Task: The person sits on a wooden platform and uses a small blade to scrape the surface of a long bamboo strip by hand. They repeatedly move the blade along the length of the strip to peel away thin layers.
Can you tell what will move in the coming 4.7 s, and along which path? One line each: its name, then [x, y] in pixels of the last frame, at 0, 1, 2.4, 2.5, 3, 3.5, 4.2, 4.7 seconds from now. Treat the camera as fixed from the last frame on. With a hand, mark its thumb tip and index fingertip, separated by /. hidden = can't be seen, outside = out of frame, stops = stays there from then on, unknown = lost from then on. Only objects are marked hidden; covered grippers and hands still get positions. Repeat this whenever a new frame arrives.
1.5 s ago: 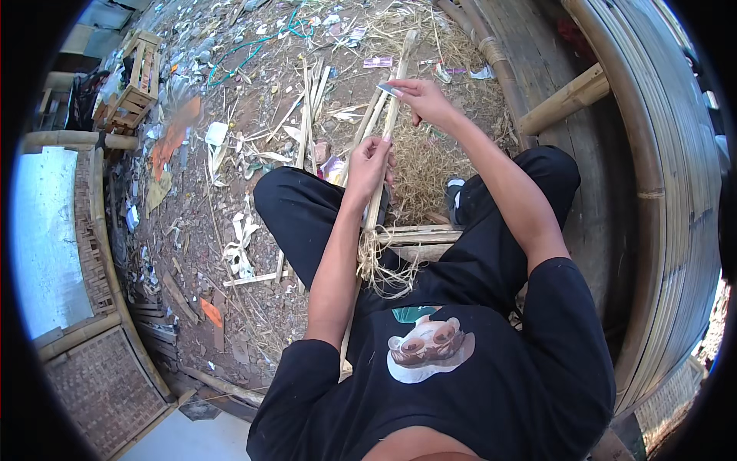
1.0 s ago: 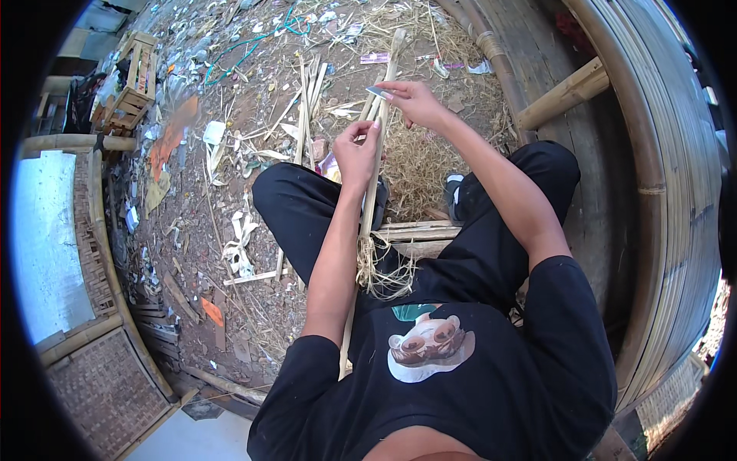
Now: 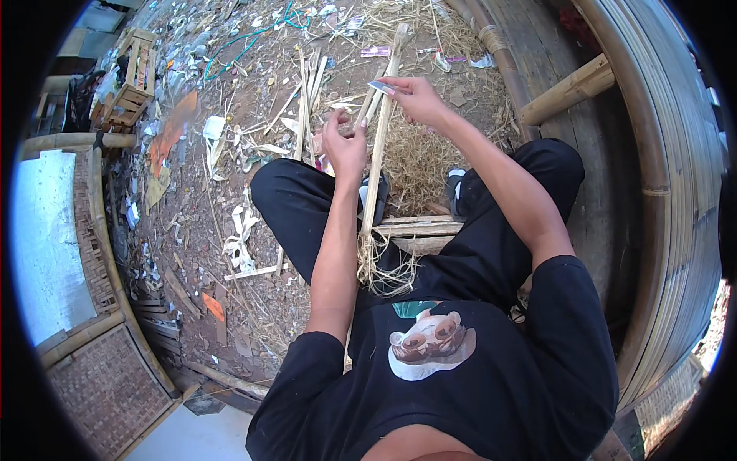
long bamboo strip: [373, 187] [367, 188] [373, 211] [373, 212] [372, 208] [383, 163] stops
small metal blade: [381, 86] [368, 101] [385, 92] [385, 94] [379, 95] [394, 82] [397, 74] [398, 86]
left hand: [350, 114]/[341, 109] [362, 107]/[367, 114] [387, 147]/[388, 155] [386, 147]/[388, 155] [389, 142]/[390, 149] [382, 164]/[388, 180] stops
right hand: [387, 89]/[380, 81] [374, 99]/[363, 90] [395, 98]/[382, 85] [394, 101]/[381, 88] [389, 93]/[379, 85] [400, 84]/[393, 72] [409, 83]/[393, 71] [405, 95]/[391, 85]

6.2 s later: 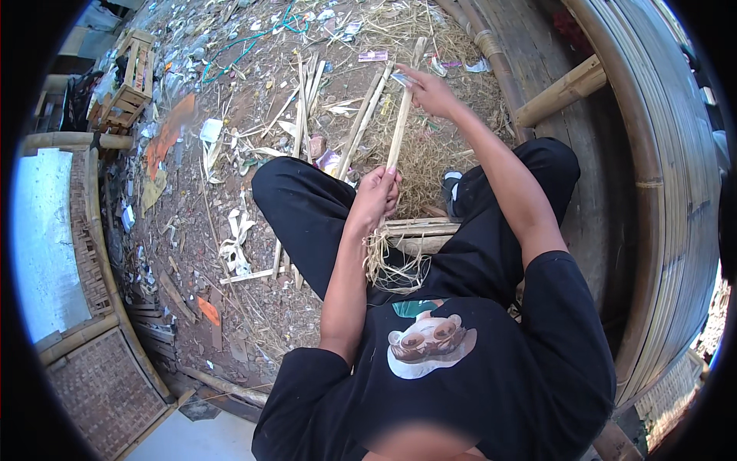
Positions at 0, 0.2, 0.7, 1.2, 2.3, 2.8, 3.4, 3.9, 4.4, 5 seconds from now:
long bamboo strip: [393, 161] [395, 160] [387, 199] [382, 213] [377, 221] [377, 220] [376, 215] stops
small metal blade: [402, 78] [408, 69] [408, 70] [397, 82] [387, 112] [385, 120] [392, 107] [388, 129] [391, 130] [407, 111]
left hand: [393, 163]/[398, 178] [397, 166]/[401, 179] [398, 158]/[408, 155] [396, 158]/[400, 149] [392, 163]/[391, 154] [389, 158]/[391, 159] [391, 153]/[391, 146] stops
right hand: [410, 82]/[396, 67] [415, 73]/[405, 60] [412, 74]/[404, 63] [406, 86]/[394, 75] [396, 113]/[387, 105] [394, 124]/[383, 117] [395, 113]/[384, 105] [387, 132]/[388, 121] [380, 137]/[396, 140] [403, 113]/[411, 111]

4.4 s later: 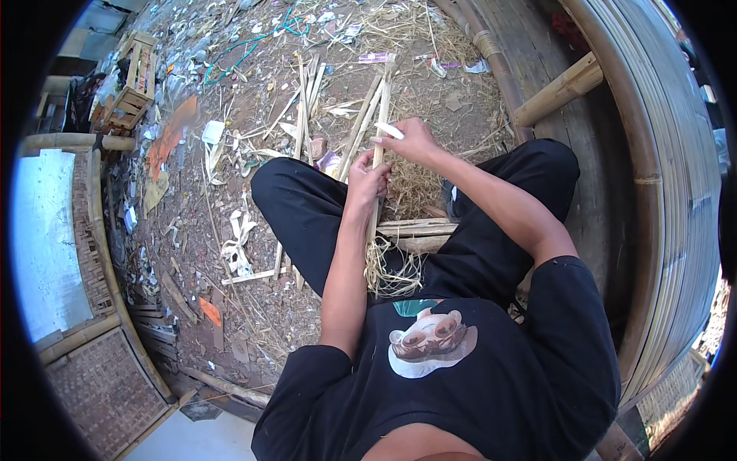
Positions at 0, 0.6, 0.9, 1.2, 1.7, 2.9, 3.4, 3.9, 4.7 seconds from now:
long bamboo strip: [374, 211] [374, 210] [376, 210] [379, 207] [382, 213] [391, 153] [394, 153] [385, 153] [371, 197]
small metal blade: [389, 130] [405, 111] [405, 94] [401, 88] [395, 78] [394, 92] [391, 108] [382, 137] [379, 100]
left hand: [390, 161]/[382, 148] [389, 158]/[385, 149] [386, 152]/[389, 150] [389, 152]/[394, 150] [396, 156]/[399, 151] [395, 159]/[391, 155] [395, 159]/[393, 155] [388, 157]/[385, 154] [381, 132]/[383, 138]
right hand: [378, 137]/[394, 140] [400, 113]/[409, 111] [408, 96]/[407, 95] [411, 95]/[395, 77] [407, 80]/[393, 71] [405, 94]/[392, 85] [402, 107]/[388, 100] [390, 130]/[376, 124] [385, 94]/[375, 89]

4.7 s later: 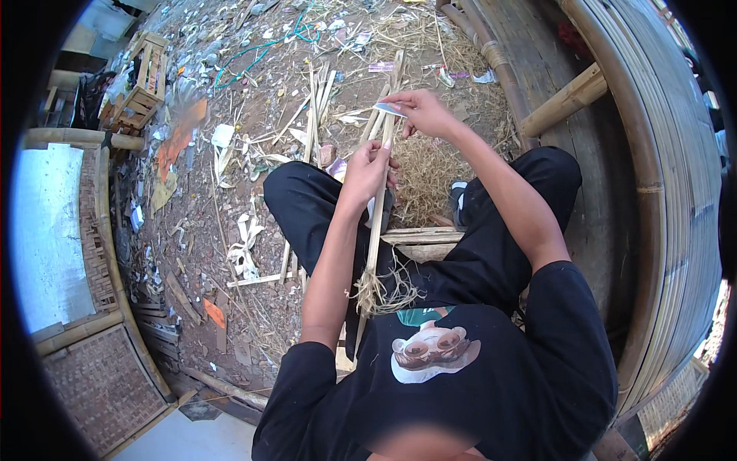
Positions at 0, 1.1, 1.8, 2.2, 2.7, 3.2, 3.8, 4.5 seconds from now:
long bamboo strip: [379, 205] [382, 218] [385, 211] [385, 225] stops
small metal blade: [388, 109] [394, 108] [398, 100] [400, 95] [396, 120] [386, 141] [404, 97] [390, 136]
left hand: [390, 141]/[392, 147] [391, 144]/[398, 154] [398, 151]/[403, 157] [396, 164]/[400, 178] stops
right hand: [394, 104]/[385, 99] [403, 111]/[388, 102] [405, 99]/[394, 94] [409, 95]/[399, 88] [409, 121]/[395, 113] [396, 140]/[381, 136] [416, 97]/[402, 88] [400, 130]/[386, 124]

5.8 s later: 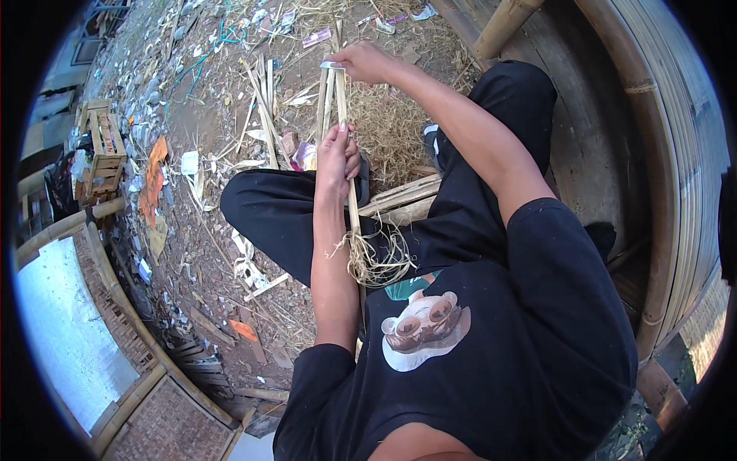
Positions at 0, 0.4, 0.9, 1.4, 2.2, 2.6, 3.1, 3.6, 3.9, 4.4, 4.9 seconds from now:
long bamboo strip: [352, 194] [356, 195] [353, 191] [350, 120] [358, 128] [350, 125] [362, 193] [361, 182] [356, 145] [357, 142] [355, 135]
small metal blade: [333, 65] [338, 72] [329, 88] [338, 67] [351, 82] [343, 103] [345, 98] [342, 63] [346, 73] [350, 88] [347, 66]
left hand: [344, 121]/[354, 126] [348, 124]/[355, 131] [343, 120]/[350, 125] [354, 126]/[351, 128] [361, 131]/[356, 136] [353, 128]/[348, 131] [363, 137]/[362, 134] [364, 146]/[370, 149] [362, 149]/[363, 159] [362, 144]/[361, 152] [361, 135]/[362, 147]
right hand: [344, 59]/[327, 54] [350, 67]/[331, 65] [340, 86]/[324, 84] [349, 62]/[331, 60] [355, 79]/[344, 75] [344, 98]/[333, 97] [349, 94]/[337, 90] [344, 63]/[338, 61] [352, 68]/[340, 63] [354, 90]/[343, 87] [355, 65]/[338, 61]

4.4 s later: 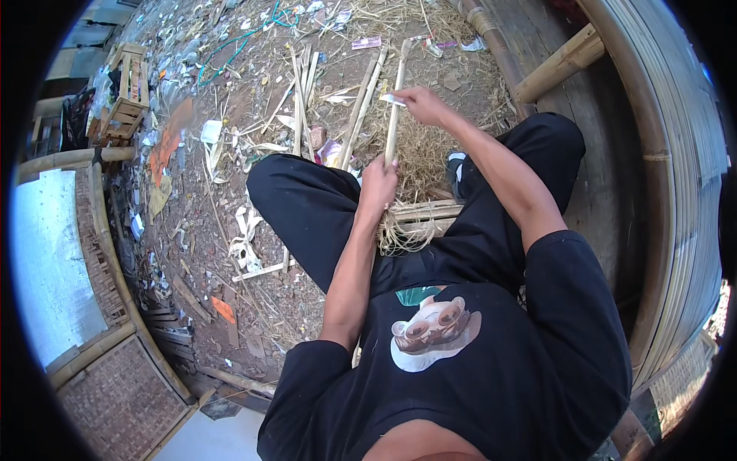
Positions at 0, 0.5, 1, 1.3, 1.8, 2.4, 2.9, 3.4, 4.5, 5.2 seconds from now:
long bamboo strip: [389, 153] [389, 146] [378, 145] [378, 145] [375, 140] [384, 181] [384, 175] [384, 175] [379, 177] [382, 182]
small metal blade: [393, 100] [396, 79] [377, 112] [375, 127] [378, 118] [398, 101] [396, 104] [401, 93] [392, 92] [395, 87]
left hand: [393, 156]/[390, 164] [396, 148]/[393, 159] [385, 145]/[383, 157] [386, 145]/[382, 156] [385, 139]/[383, 149] [389, 122]/[390, 128] [381, 122]/[378, 125] [357, 122]/[358, 128] [370, 112]/[377, 115] [384, 113]/[388, 121]
right hand: [397, 103]/[386, 97] [404, 80]/[389, 72] [392, 107]/[374, 100] [390, 119]/[369, 112] [381, 113]/[369, 106] [389, 103]/[397, 111] [387, 107]/[396, 114] [393, 97]/[399, 105] [386, 98]/[390, 102] [387, 91]/[392, 99]

